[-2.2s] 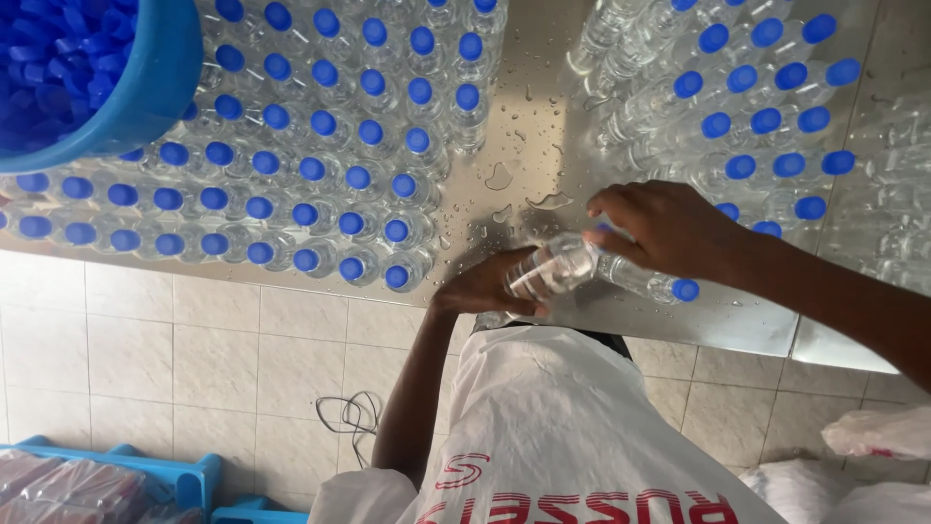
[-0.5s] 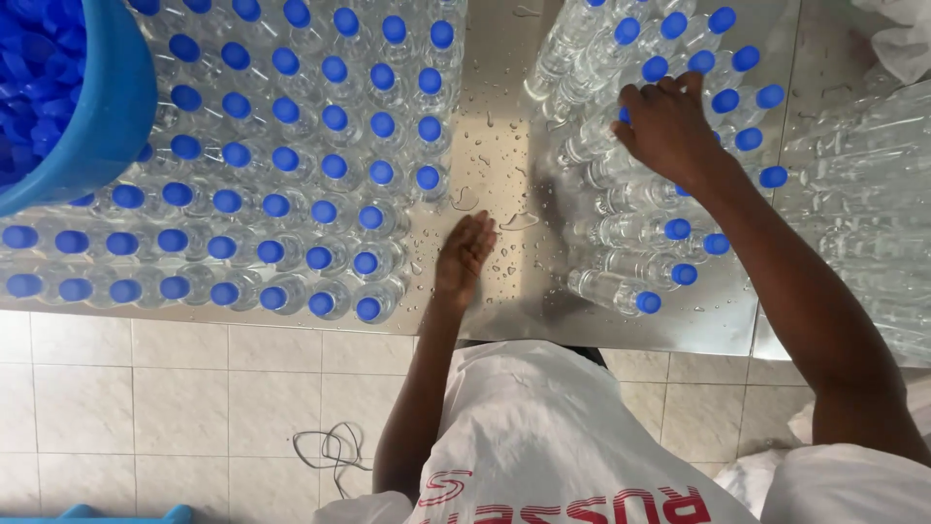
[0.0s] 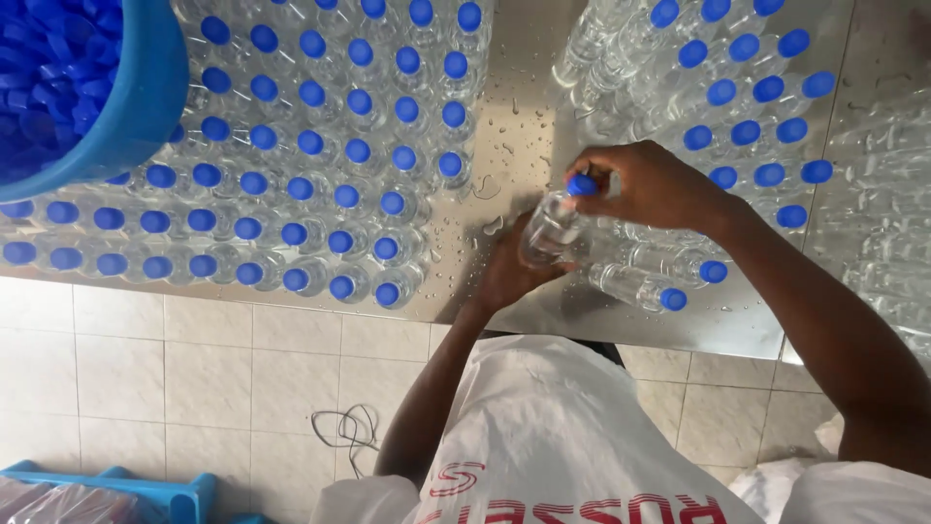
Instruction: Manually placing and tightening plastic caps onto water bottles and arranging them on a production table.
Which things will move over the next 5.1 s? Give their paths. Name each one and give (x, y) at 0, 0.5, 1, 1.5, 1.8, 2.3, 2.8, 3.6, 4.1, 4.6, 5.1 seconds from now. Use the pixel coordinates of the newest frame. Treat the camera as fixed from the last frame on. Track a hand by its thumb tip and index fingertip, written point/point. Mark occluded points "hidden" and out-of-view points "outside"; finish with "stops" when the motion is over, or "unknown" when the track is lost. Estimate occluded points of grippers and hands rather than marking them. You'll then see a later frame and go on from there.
clear water bottle with blue cap: (553, 226) (515, 237) (533, 265) (541, 268) (515, 232) (438, 210) stops
clear water bottle with blue cap: hidden hidden hidden hidden hidden hidden (573, 58) (515, 218) (529, 249) (531, 241) (519, 303)
left hand: (568, 265)/(536, 198) (531, 270)/(516, 234) (535, 313)/(534, 260) (526, 309)/(531, 270) (508, 265)/(491, 217) (451, 235)/(435, 222) (507, 237)/(496, 218) (539, 246)/(511, 216) (539, 291)/(531, 244) (539, 288)/(536, 235) (505, 341)/(537, 310)
right hand: (579, 200)/(574, 176) (550, 192)/(529, 179) (557, 222)/(587, 230) (568, 225)/(600, 249) (525, 213)/(534, 212) (462, 182)/(460, 151) (588, 17)/outside (565, 163)/(549, 145) (559, 204)/(555, 197) (584, 204)/(573, 174) (565, 260)/(573, 263)

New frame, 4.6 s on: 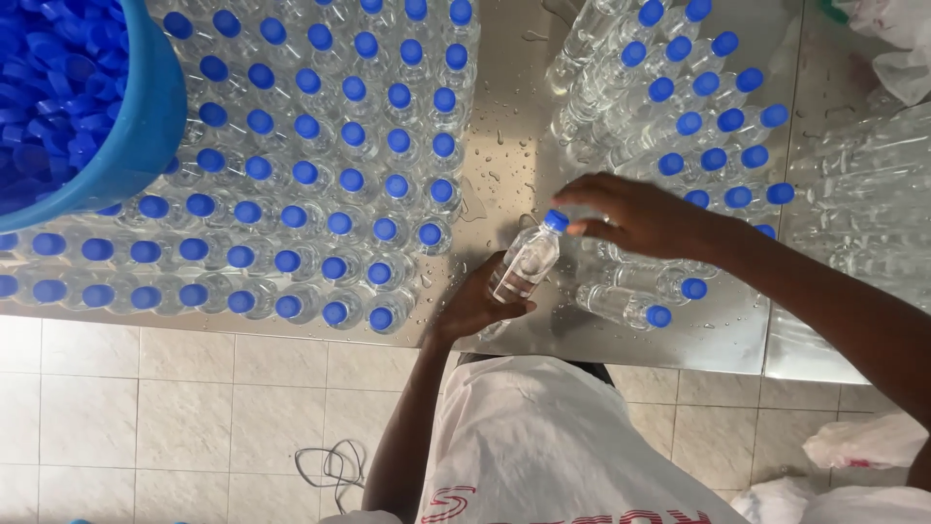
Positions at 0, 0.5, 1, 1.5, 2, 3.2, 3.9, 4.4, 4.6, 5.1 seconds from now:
clear water bottle with blue cap: (525, 265) (516, 327) (505, 280) (421, 295) (424, 280) stops
clear water bottle with blue cap: hidden hidden hidden hidden (599, 87) (664, 325) (534, 315) (428, 329) (429, 319) (420, 325)
left hand: (535, 311)/(529, 260) (503, 366)/(533, 334) (495, 305)/(479, 262) (448, 306)/(449, 288) (468, 293)/(471, 274) (620, 356)/(615, 299) (527, 327)/(502, 284) (446, 327)/(417, 320) (443, 331)/(422, 323) (501, 304)/(506, 294)
right hand: (574, 228)/(562, 201) (558, 283)/(566, 286) (517, 270)/(528, 267) (420, 303)/(407, 275) (606, 66)/(627, 46) (660, 280)/(654, 253) (543, 266)/(551, 265) (424, 337)/(411, 310) (474, 255)/(462, 233) (579, 4)/outside

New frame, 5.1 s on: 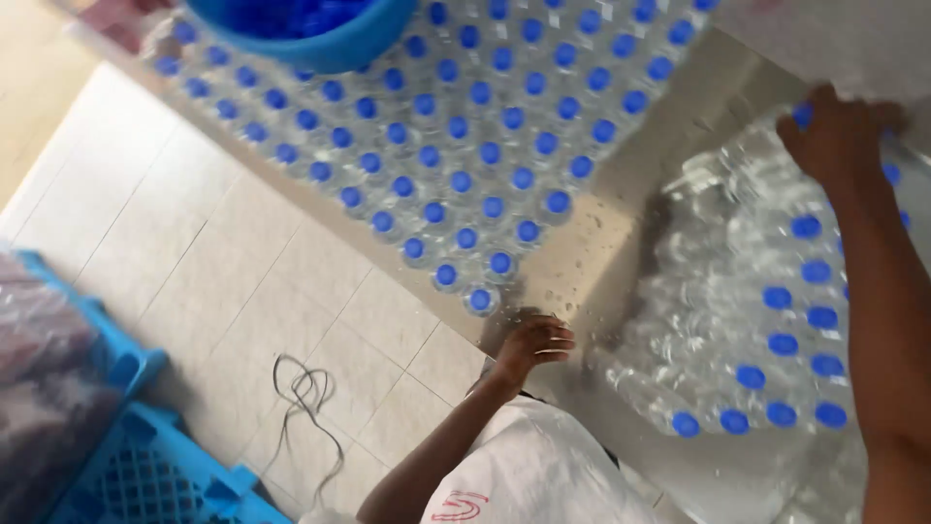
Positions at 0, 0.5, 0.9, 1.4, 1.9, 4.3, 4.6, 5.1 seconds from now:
clear water bottle with blue cap: (756, 146) (651, 291) (608, 297) (611, 313) (634, 345) hidden (744, 28) hidden
clear water bottle with blue cap: hidden hidden hidden hidden hidden (790, 171) (768, 176) (645, 288)
left hand: (554, 329)/(562, 324) (650, 343)/(633, 265) (616, 330)/(592, 276) (622, 339)/(612, 308) (618, 380)/(633, 340) (584, 339)/(584, 308) (600, 342)/(601, 310) (635, 340)/(645, 255)
right hand: (780, 119)/(810, 99) (680, 267)/(682, 255) (678, 270)/(683, 242) (669, 275)/(652, 256) (680, 302)/(704, 326) (816, 100)/(845, 115) (792, 157)/(818, 146) (673, 282)/(673, 264)

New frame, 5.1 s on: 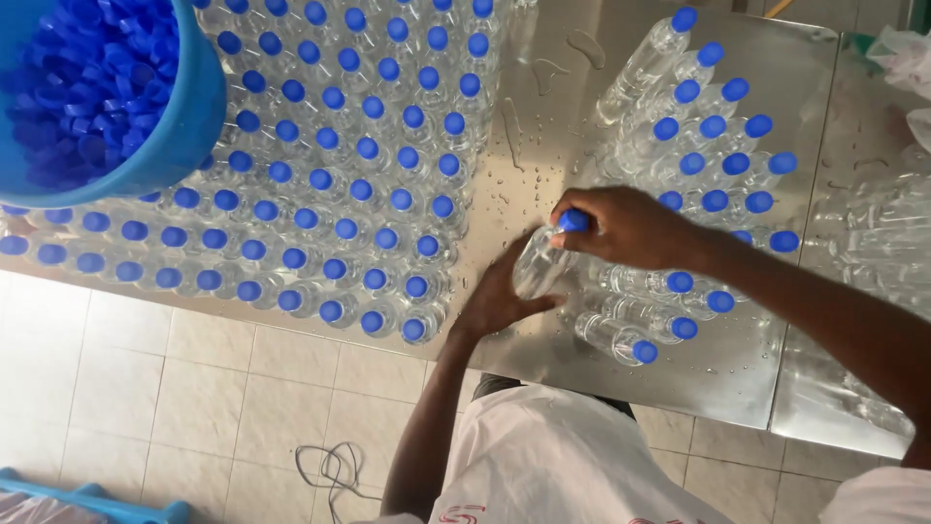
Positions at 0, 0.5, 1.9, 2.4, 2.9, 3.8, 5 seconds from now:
clear water bottle with blue cap: (543, 259) (565, 298) (544, 131) hidden hidden hidden hidden
clear water bottle with blue cap: (611, 338) (611, 338) (611, 338) (611, 338) (605, 343) (535, 336) (561, 317)
left hand: (563, 307)/(539, 225) (558, 332)/(562, 266) (561, 246)/(519, 191) (605, 366)/(582, 297) (600, 357)/(604, 312) (535, 375)/(542, 344) (561, 362)/(535, 310)
right hand: (560, 244)/(556, 226) (594, 257)/(645, 300) (534, 99)/(545, 89) unknown

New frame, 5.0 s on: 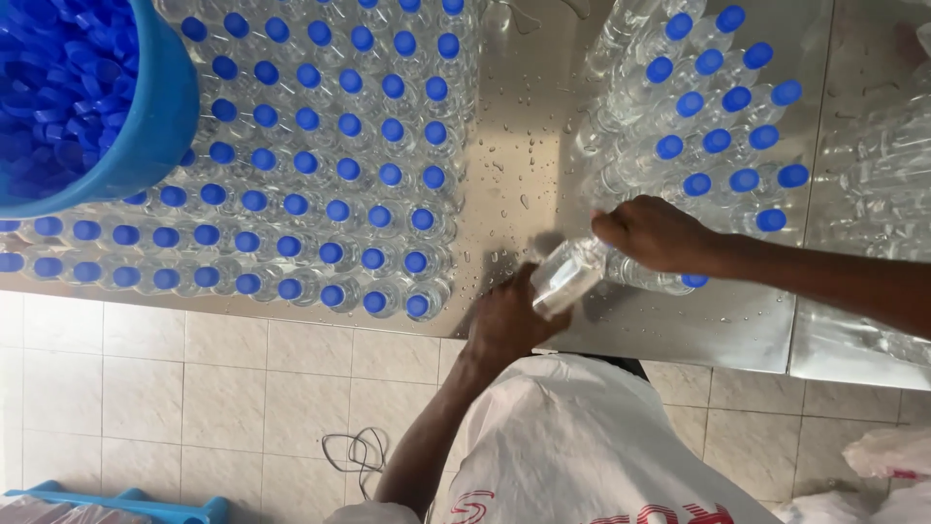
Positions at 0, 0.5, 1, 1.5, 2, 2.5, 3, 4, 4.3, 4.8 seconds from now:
clear water bottle with blue cap: (569, 274) (521, 140) (504, 78) (488, 22) (488, 22) (488, 22) (488, 22) (488, 22) (488, 22) hidden
clear water bottle with blue cap: (630, 163) (630, 163) (630, 163) (630, 163) (576, 143) (542, 229) (541, 241) (553, 293) (549, 228) (496, 49)
left hand: (573, 319)/(542, 269) (543, 175)/(489, 137) (544, 275)/(514, 232) (537, 266)/(517, 230) (561, 256)/(539, 216) (563, 258)/(534, 220) (562, 268)/(538, 234) (543, 340)/(561, 296) (528, 269)/(513, 211) (544, 271)/(497, 221)
right hand: (591, 219)/(637, 248) (524, 106)/(533, 99) unknown

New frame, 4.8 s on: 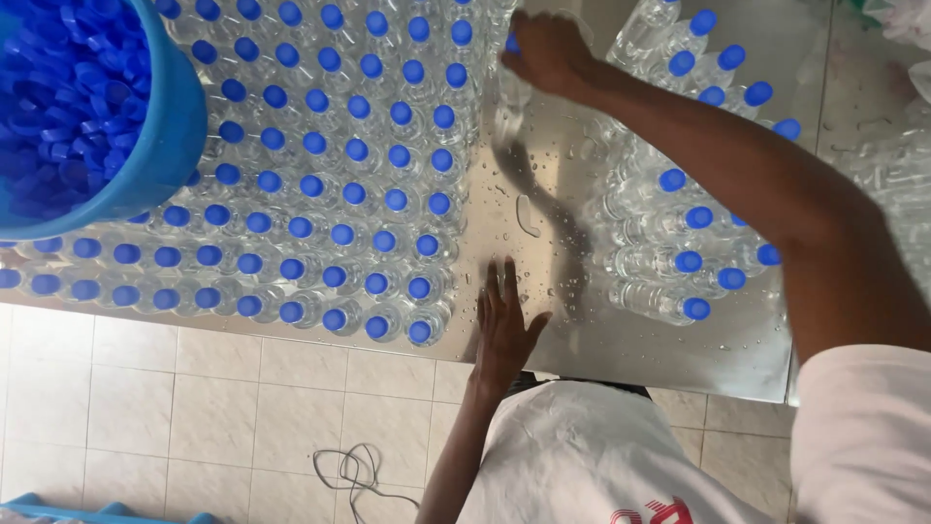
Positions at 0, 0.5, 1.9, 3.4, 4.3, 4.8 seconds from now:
clear water bottle with blue cap: (512, 90) (499, 76) stops
clear water bottle with blue cap: hidden (609, 75) (544, 318) (511, 163) (500, 77) (500, 77)
left hand: (553, 311)/(508, 259) (533, 315)/(498, 270) (559, 347)/(538, 284) (550, 301)/(491, 248) (522, 348)/(533, 326) (560, 294)/(526, 238)
right hand: (503, 55)/(521, 42) (638, 46)/(659, 55) (579, 281)/(596, 273) (507, 131)/(521, 120) unknown

